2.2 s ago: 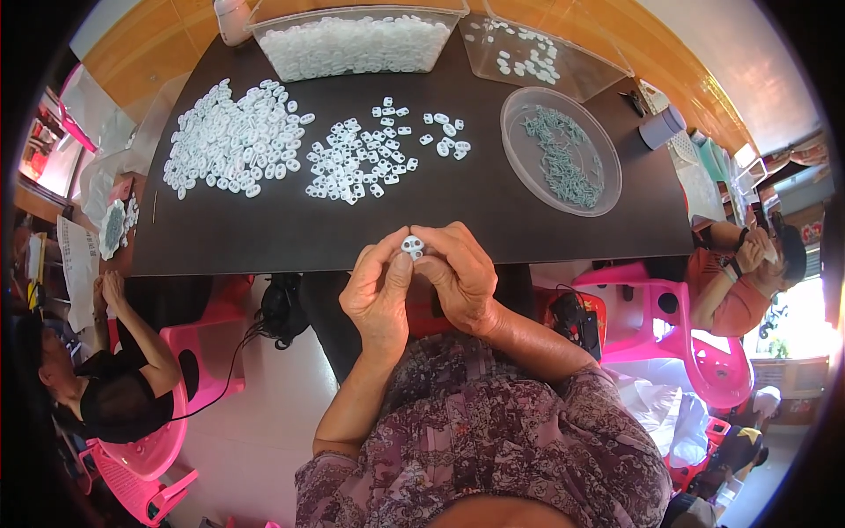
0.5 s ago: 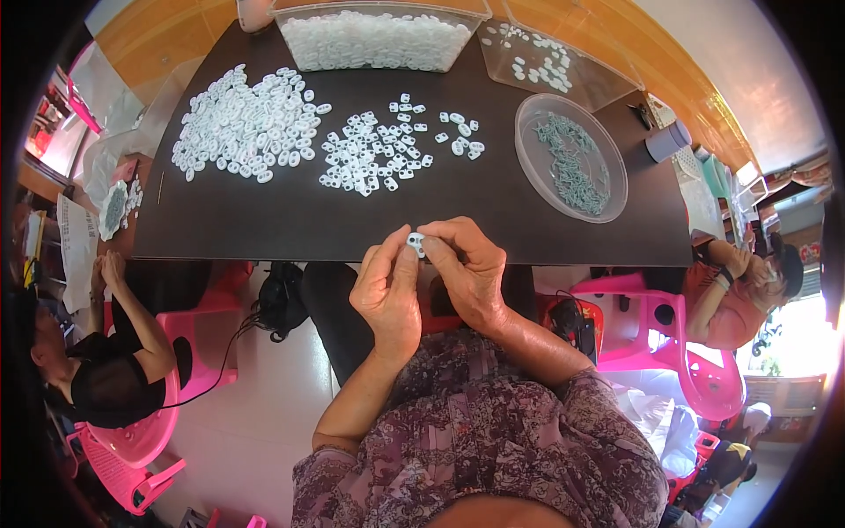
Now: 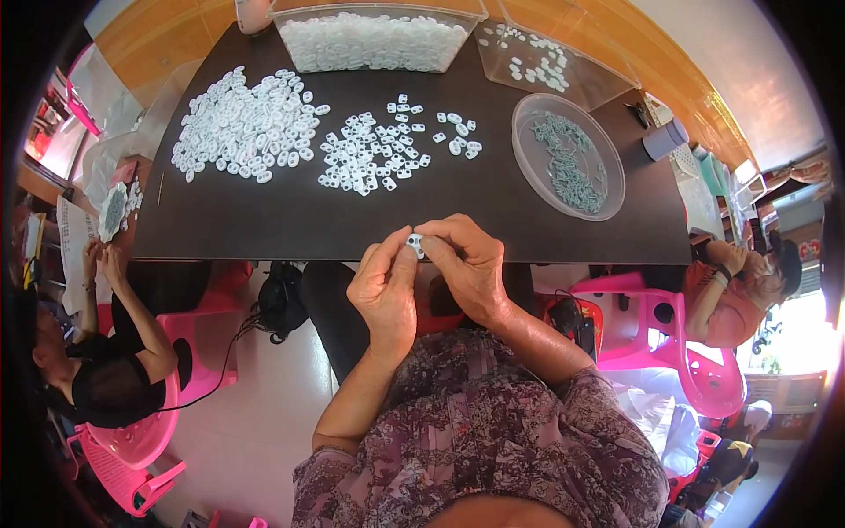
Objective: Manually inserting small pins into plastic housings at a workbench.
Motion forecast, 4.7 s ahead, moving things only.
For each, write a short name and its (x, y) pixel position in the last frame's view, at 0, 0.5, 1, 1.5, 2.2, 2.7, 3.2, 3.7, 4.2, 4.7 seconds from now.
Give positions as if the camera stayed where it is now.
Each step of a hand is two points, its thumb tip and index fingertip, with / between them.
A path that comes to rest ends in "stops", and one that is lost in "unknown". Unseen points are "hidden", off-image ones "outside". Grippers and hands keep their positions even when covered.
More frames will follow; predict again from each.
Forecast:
white oval plastic housing assembly: (415, 243) (413, 244) (414, 242) (409, 242) (411, 247) (409, 248) (408, 250) (397, 242) (458, 193) hidden
left hand: (409, 249)/(407, 230) (406, 250)/(403, 231) (404, 248)/(403, 230) (403, 249)/(402, 228) (400, 256)/(403, 237) (395, 255)/(399, 238) (396, 254)/(399, 242) (381, 248)/(390, 232) (398, 234)/(390, 210) (420, 173)/(424, 164)
right hand: (429, 242)/(422, 232) (426, 244)/(421, 233) (420, 259)/(418, 232) (419, 256)/(415, 231) (420, 253)/(418, 233) (417, 253)/(417, 234) (418, 251)/(415, 236) (407, 244)/(406, 230) (466, 201)/(469, 184) (562, 36)/(567, 24)

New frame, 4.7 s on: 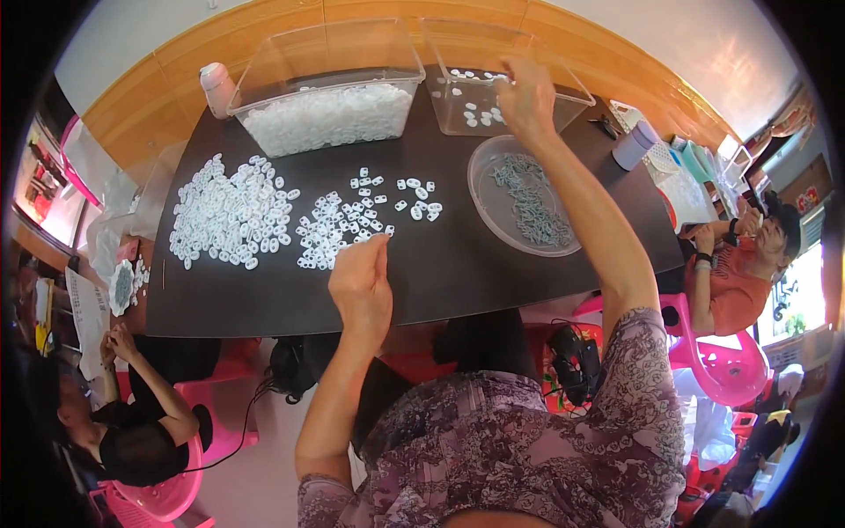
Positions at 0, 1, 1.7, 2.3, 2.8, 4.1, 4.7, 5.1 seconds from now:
white two-hole plastic insert: hidden (405, 234) (412, 288) (416, 292) (414, 296) (399, 292) (390, 302) (389, 307)
small grey-green pin: hidden hidden hidden hidden (504, 200) (480, 223) (400, 298) (395, 302)
left hand: (382, 247)/(384, 238) (400, 235)/(400, 229) (412, 288)/(410, 280) (414, 291)/(413, 287) (412, 295)/(412, 287) (394, 288)/(398, 281) (390, 304)/(383, 284) (388, 310)/(379, 289)
right hand: (499, 76)/(502, 61) (494, 207)/(491, 201) (491, 211)/(490, 208) (504, 207)/(505, 199) (508, 206)/(507, 198) (487, 224)/(488, 219) (407, 299)/(405, 288) (403, 302)/(402, 292)

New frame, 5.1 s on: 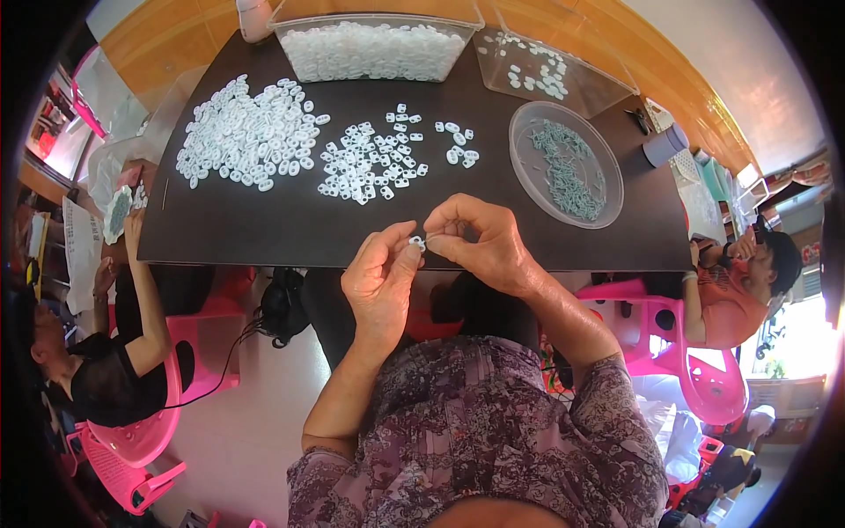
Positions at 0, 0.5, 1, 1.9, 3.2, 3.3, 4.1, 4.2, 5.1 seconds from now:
white two-hole plastic insert: (417, 244) (416, 245) (408, 236) (401, 229) (410, 226) (405, 227) (407, 232) (410, 233) (410, 238)
small grey-green pin: (425, 240) (420, 242) (414, 235) (409, 225) (419, 223) (415, 222) (415, 226) stops
white oval plastic housing: (452, 156) (452, 156) (452, 156) (450, 153) (444, 179) (442, 191) (434, 214) (435, 215) (424, 222)
left hand: (417, 247)/(410, 224) (417, 250)/(415, 228) (408, 241)/(398, 217) (400, 230)/(399, 216) (407, 228)/(409, 216) (405, 229)/(406, 216) (406, 232)/(406, 219) stops
right hand: (434, 241)/(433, 230) (430, 245)/(429, 236) (425, 237)/(423, 229) (459, 162)/(460, 162) (450, 182)/(447, 175) (449, 190)/(440, 181) (441, 216)/(428, 207) (439, 216)/(426, 209) (433, 221)/(425, 212)

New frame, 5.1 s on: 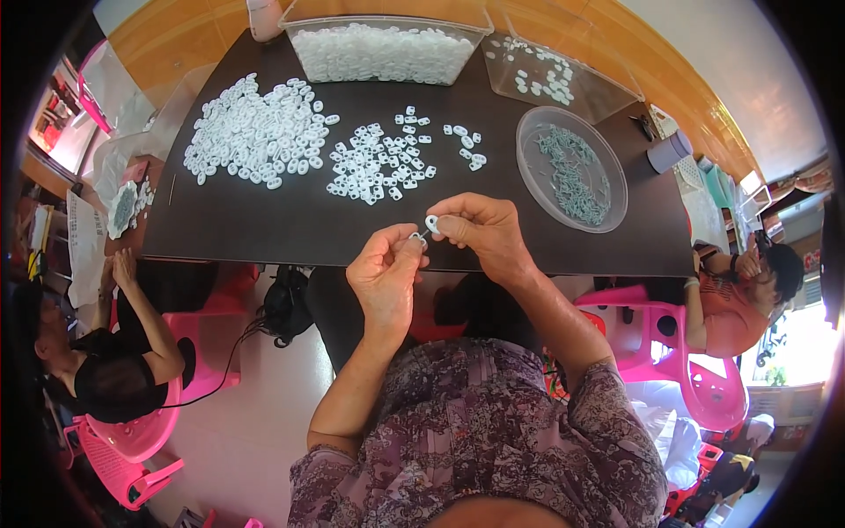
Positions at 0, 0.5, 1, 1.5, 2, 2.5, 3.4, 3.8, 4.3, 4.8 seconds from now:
white two-hole plastic insert: (417, 239) (418, 238) (419, 238) (427, 240) (426, 235) (427, 237) (432, 246) (432, 248) (430, 245) (434, 259)
white oval plastic housing: (432, 223) (429, 227) (423, 233) (427, 235) (426, 231) (427, 233) (432, 242) (432, 245) (429, 244) (434, 259)
right hand: (441, 223)/(432, 214) (436, 227)/(428, 217) (436, 234)/(429, 225) (440, 237)/(433, 227) (437, 249)/(429, 220) (435, 248)/(430, 221) (439, 257)/(439, 232) (439, 257)/(438, 233) (431, 260)/(437, 232) (440, 261)/(445, 244)

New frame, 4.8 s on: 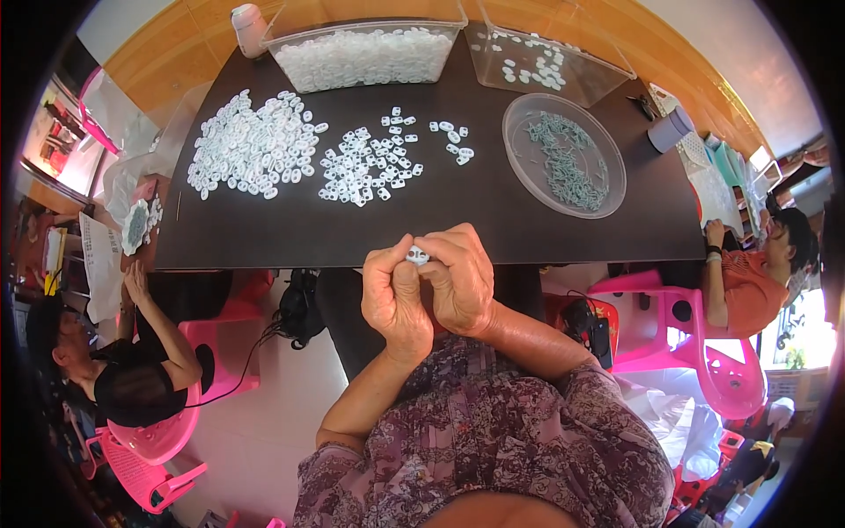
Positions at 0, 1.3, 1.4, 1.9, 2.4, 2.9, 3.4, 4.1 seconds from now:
white two-hole plastic insert: (417, 255) (412, 259) (412, 257) (447, 156) hidden hidden hidden hidden
white oval plastic housing: (417, 255) (412, 259) (412, 257) (447, 156) hidden hidden hidden hidden
left hand: (410, 265)/(409, 241) (404, 261)/(406, 248) (404, 260)/(406, 246) (403, 232)/(400, 210) (420, 153)/(426, 131) (417, 165)/(424, 146) (410, 170)/(416, 154) (442, 179)/(448, 171)
right hand: (424, 256)/(426, 240) (410, 261)/(417, 245) (411, 260)/(417, 244) (453, 157)/(452, 148) (440, 3)/outside (458, 112)/(455, 105) (464, 138)/(447, 131) (475, 137)/(470, 129)

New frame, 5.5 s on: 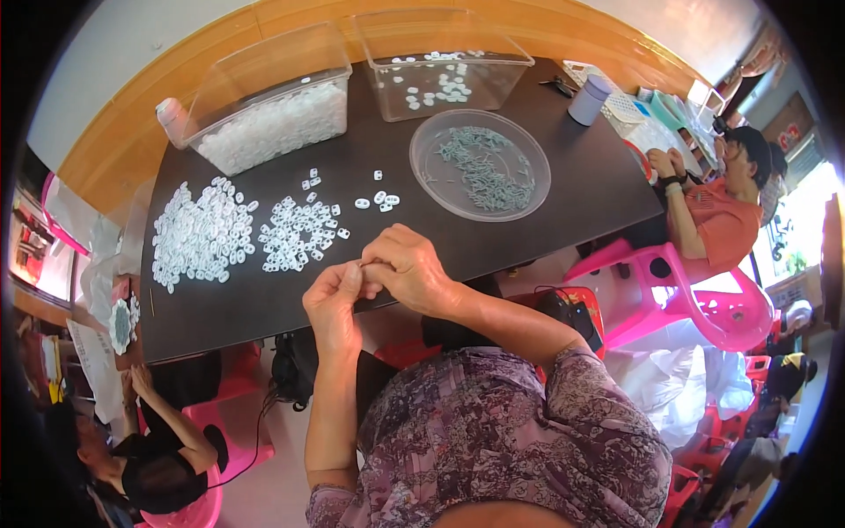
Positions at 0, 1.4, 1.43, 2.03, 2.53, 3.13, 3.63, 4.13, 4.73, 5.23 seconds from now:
white two-hole plastic insert: hidden (365, 273) (367, 272) (376, 284) (378, 287) (367, 289) (364, 288) (357, 278) stops
small grey-green pin: hidden (432, 203) (426, 211) (384, 281) (381, 285) (370, 286) (368, 284) (363, 272) stops
white oval plastic housing: (362, 203) (362, 203) (362, 203) (362, 203) (362, 203) (362, 203) (362, 203) (366, 200) (367, 234) (379, 291)
left hand: (357, 266)/(363, 268) (364, 267)/(368, 265) (365, 268)/(369, 264) (377, 285)/(380, 275) (379, 290)/(379, 282) (368, 288)/(371, 279) (366, 288)/(369, 279) (355, 277)/(359, 269) stops
right hand: (368, 267)/(369, 259) (443, 200)/(442, 196) (437, 211)/(436, 206) (389, 282)/(386, 273) (386, 287)/(383, 278) (376, 285)/(374, 281) (373, 286)/(369, 276) (371, 197)/(371, 192) (374, 234)/(371, 226) (383, 290)/(372, 285)

